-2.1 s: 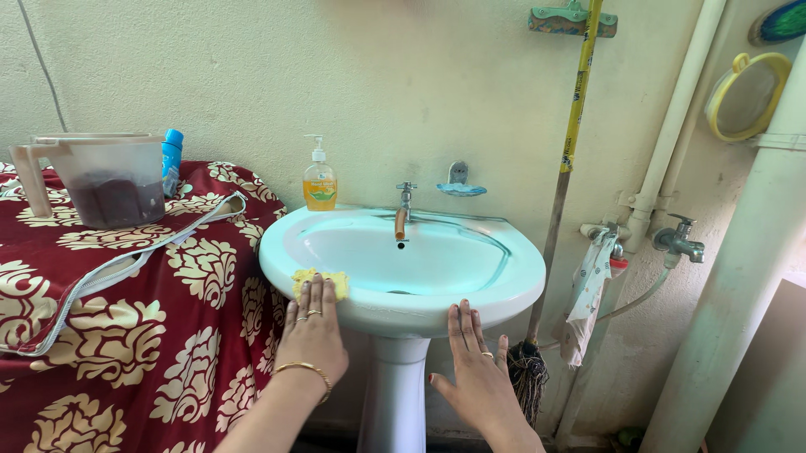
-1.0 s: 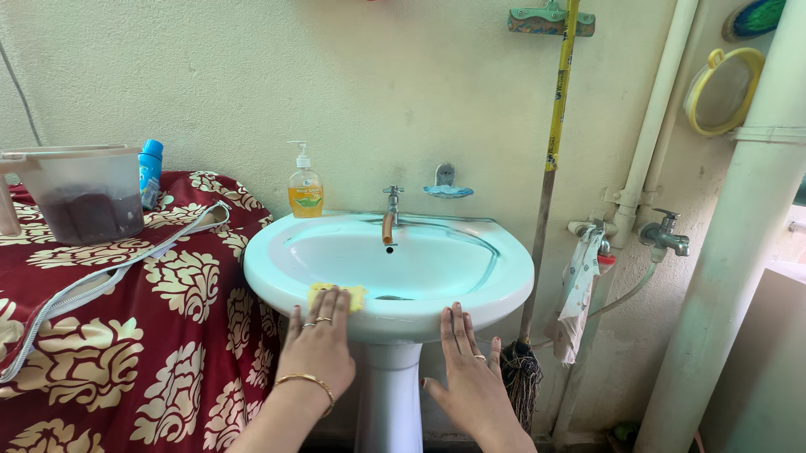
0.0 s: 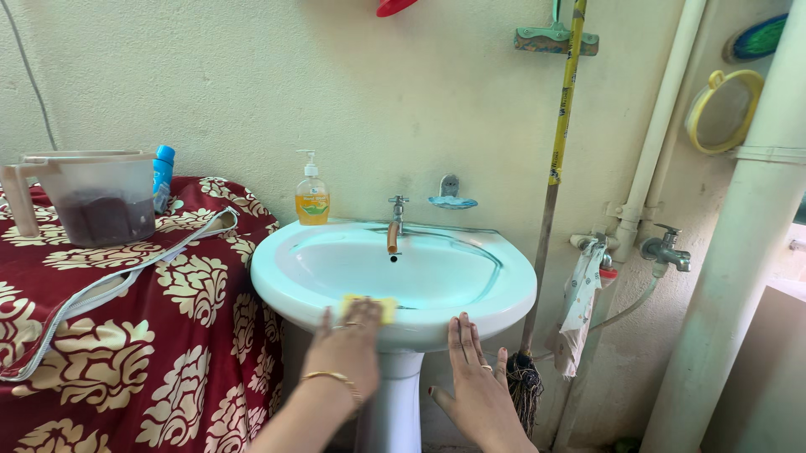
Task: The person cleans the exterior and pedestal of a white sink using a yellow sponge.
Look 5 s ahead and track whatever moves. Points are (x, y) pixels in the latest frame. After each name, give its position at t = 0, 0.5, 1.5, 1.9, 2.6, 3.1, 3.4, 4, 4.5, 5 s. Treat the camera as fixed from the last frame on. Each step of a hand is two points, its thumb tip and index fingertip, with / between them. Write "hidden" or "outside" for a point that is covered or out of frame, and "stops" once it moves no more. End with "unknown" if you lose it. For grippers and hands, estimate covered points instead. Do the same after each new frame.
yellow sponge: (369, 310) (377, 308) (338, 306) (354, 308) (298, 318) (394, 320) (343, 320) (295, 304) (296, 304) (386, 330)
left hand: (359, 349)/(372, 302) (376, 349)/(385, 300) (332, 352)/(344, 301) (350, 368)/(359, 309) (328, 385)/(297, 321) (384, 387)/(401, 330) (339, 385)/(352, 326) (320, 367)/(301, 301) (332, 362)/(296, 303) (392, 397)/(398, 338)
right hand: (435, 394)/(458, 318) (434, 394)/(455, 318) (431, 390)/(446, 319) (429, 393)/(432, 321) stops

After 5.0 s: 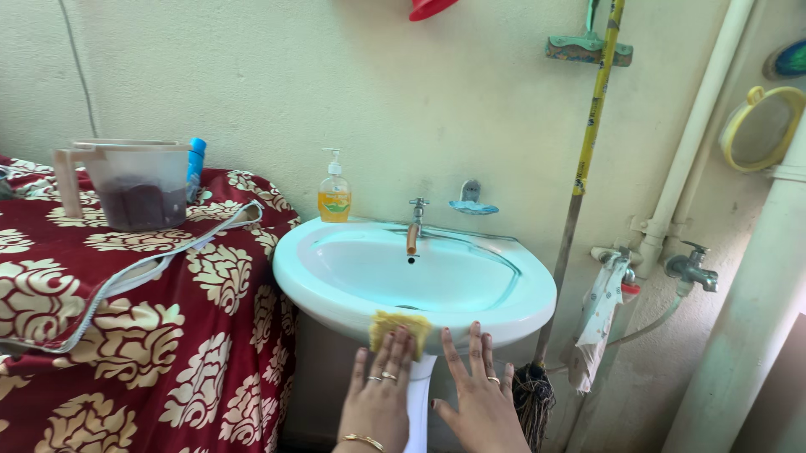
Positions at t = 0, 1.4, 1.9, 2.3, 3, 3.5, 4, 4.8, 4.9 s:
yellow sponge: (399, 332) (437, 320) (440, 327) (386, 330) (380, 320) (355, 311) (421, 332) (436, 326) (421, 328)
left hand: (402, 400)/(410, 341) (424, 395)/(430, 334) (392, 383)/(391, 317) (354, 384)/(355, 313) (325, 377)/(335, 307) (322, 382)/(334, 316) (320, 385)/(332, 320) stops
right hand: (437, 406)/(447, 330) (438, 397)/(451, 321) (429, 400)/(440, 328) (361, 391)/(384, 325) (354, 373)/(381, 308) (339, 376)/(350, 309) (386, 383)/(419, 324) (391, 373)/(436, 316) (385, 380)/(420, 317)

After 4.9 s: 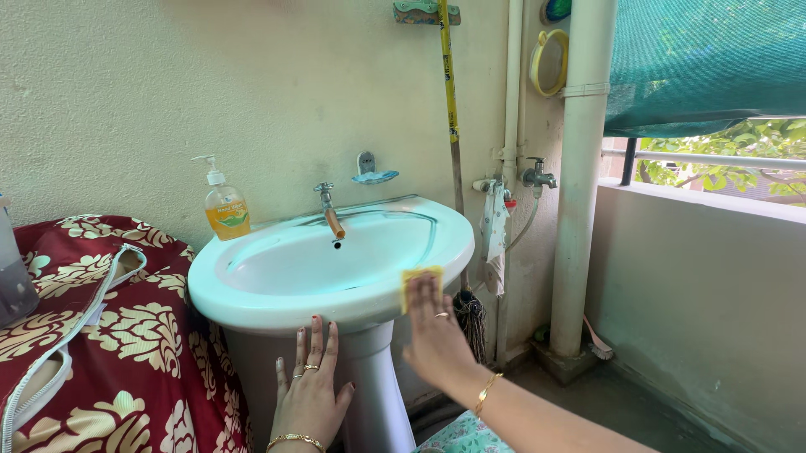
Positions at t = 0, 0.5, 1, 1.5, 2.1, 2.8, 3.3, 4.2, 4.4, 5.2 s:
yellow sponge: (422, 286) (395, 293) (422, 285) (363, 297) (413, 282) (438, 281) (384, 304) (409, 300) (365, 311) (419, 295)
right hand: (407, 346)/(418, 276) (405, 339)/(386, 288) (411, 344)/(421, 281) (383, 337)/(360, 287) (414, 327)/(409, 270) (435, 330)/(436, 275) (383, 356)/(379, 302) (400, 356)/(407, 296) (378, 363)/(358, 312) (410, 358)/(417, 293)

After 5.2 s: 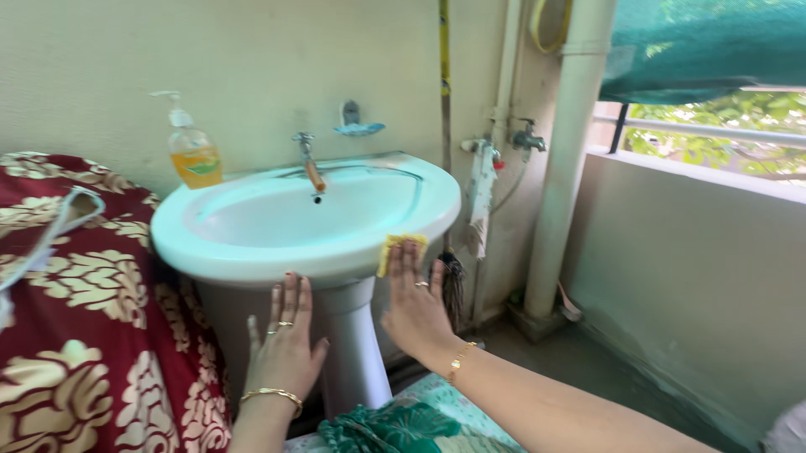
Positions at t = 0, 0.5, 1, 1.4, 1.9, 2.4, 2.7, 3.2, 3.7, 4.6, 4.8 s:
yellow sponge: (403, 250) (333, 262) (420, 241) (362, 261) (380, 260) (391, 256) (320, 263) (360, 259) (336, 270) (315, 269) (347, 264)
left hand: (327, 344)/(306, 275) (324, 340)/(304, 274) (323, 334)/(298, 271) (322, 334)/(297, 270) (323, 337)/(300, 272) (321, 336)/(298, 272) (319, 338)/(293, 276) (317, 334)/(278, 273) (316, 330)/(264, 279) (311, 331)/(268, 281) (311, 336)/(273, 281)
right hand: (391, 312)/(402, 248) (348, 319)/(323, 263) (403, 299)/(416, 238) (366, 312)/(358, 258) (391, 304)/(373, 257) (384, 312)/(389, 251) (333, 319)/(309, 268) (379, 301)/(353, 256) (358, 313)/(321, 274) (338, 313)/(298, 276) (370, 309)/(336, 267)

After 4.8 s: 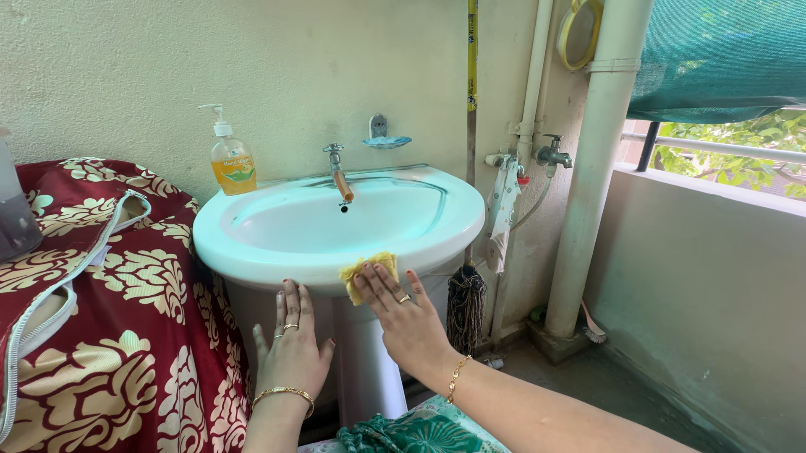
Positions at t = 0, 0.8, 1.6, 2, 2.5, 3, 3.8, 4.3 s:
yellow sponge: (369, 274) (389, 276) (407, 270) (388, 270) (381, 272) (399, 269) (427, 254) (424, 257)
left hand: (332, 342)/(298, 287) (331, 344)/(299, 286) (337, 344)/(305, 287) (346, 341)/(323, 280) (346, 347)/(326, 286) (348, 348)/(326, 287) stops
right hand: (389, 319)/(358, 277) (407, 319)/(381, 279) (414, 309)/(399, 265) (386, 325)/(385, 266) (372, 336)/(387, 268) (374, 331)/(400, 266) (397, 309)/(429, 255) (395, 303)/(432, 254)

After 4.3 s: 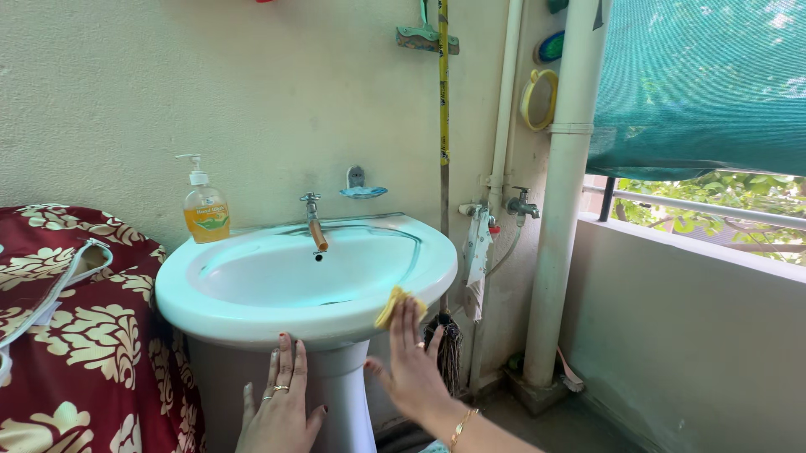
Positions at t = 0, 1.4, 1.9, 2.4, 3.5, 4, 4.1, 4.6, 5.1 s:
yellow sponge: (399, 307) (381, 316) (385, 315) (384, 319) (352, 317) (350, 318) (332, 327) (327, 333) (315, 324)
left hand: (321, 410)/(297, 342) (316, 412)/(294, 342) (315, 411)/(296, 341) (318, 416)/(298, 343) (316, 415)/(294, 344) (316, 415)/(295, 344) (316, 413)/(294, 343) (316, 413)/(293, 343) (319, 397)/(285, 330)
right hand: (368, 357)/(407, 304) (361, 375)/(384, 311) (352, 373)/(382, 309) (346, 382)/(379, 315) (334, 391)/(352, 314) (337, 395)/(348, 316) (334, 401)/(332, 324) (339, 389)/(324, 330) (328, 382)/(306, 327)

